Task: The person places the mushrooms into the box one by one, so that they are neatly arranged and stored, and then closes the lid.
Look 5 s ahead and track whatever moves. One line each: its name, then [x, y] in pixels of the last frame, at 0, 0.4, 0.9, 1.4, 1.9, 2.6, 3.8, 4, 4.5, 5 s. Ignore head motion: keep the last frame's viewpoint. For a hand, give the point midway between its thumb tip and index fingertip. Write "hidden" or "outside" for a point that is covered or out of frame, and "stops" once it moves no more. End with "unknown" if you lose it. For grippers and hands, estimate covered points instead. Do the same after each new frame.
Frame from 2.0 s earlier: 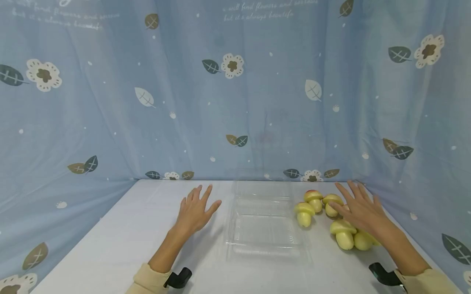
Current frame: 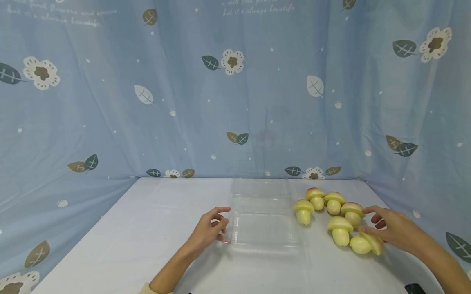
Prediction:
yellow toy mushroom: [366, 243] [364, 240] [364, 241] [356, 231] [353, 229] [356, 227] [345, 206] [337, 201] [318, 193] [304, 188]
right hand: [362, 223] [360, 223] [360, 228] [355, 227] [345, 232] [349, 230] [337, 206] [331, 201] [312, 194] [298, 191]

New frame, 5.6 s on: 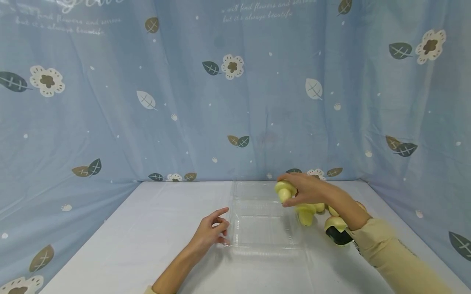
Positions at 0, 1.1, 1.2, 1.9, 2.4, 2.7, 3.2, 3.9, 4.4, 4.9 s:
yellow toy mushroom: [286, 192] [252, 205] [251, 206] [244, 212] [241, 214] [241, 216] stops
right hand: [280, 195] [246, 210] [245, 211] [238, 218] [236, 219] [236, 221] [237, 221] [239, 220] [240, 218] [248, 213]

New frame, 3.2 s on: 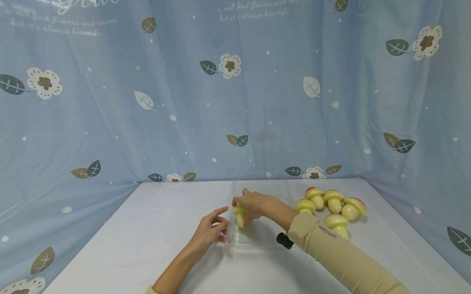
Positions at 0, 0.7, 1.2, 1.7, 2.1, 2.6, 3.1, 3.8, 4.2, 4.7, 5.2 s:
right hand: [237, 220] [238, 219] [239, 217] [248, 212] [264, 203] [282, 206] [301, 202] [322, 199] [328, 195] [342, 198] [346, 204]

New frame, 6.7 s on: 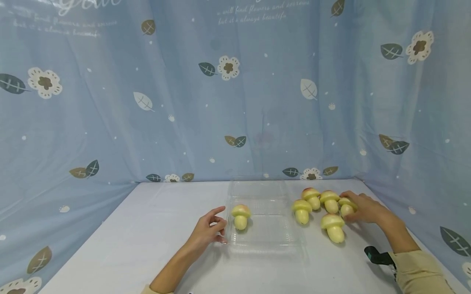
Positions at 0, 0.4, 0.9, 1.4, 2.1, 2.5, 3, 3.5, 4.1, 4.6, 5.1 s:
yellow toy mushroom: [348, 208] [349, 208] [350, 204] [350, 199] [344, 196] [335, 199] [324, 202] [315, 206] [291, 201] [276, 202] [267, 205]
right hand: [344, 211] [345, 210] [346, 208] [345, 202] [338, 198] [330, 200] [319, 204] [310, 209] [287, 204] [270, 207] [263, 211]

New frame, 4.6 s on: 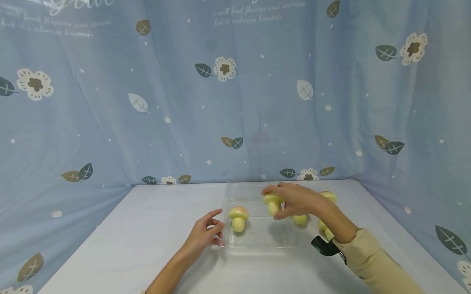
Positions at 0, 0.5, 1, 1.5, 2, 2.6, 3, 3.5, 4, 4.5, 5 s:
yellow toy mushroom: [274, 204] [265, 207] [260, 210] [258, 213] [256, 215] stops
right hand: [269, 209] [261, 212] [257, 216] [254, 219] [252, 220] [256, 221] [255, 217] [258, 210] [271, 207] [290, 206] [302, 209]

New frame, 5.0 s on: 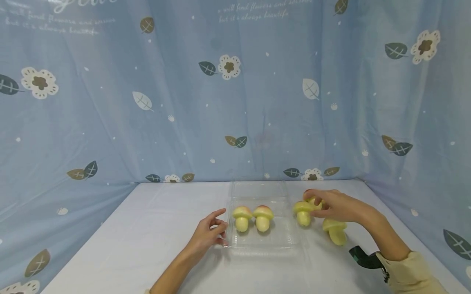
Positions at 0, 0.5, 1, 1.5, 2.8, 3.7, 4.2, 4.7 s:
right hand: [306, 210] [317, 212] [329, 216] [332, 223] [332, 228] [332, 227] stops

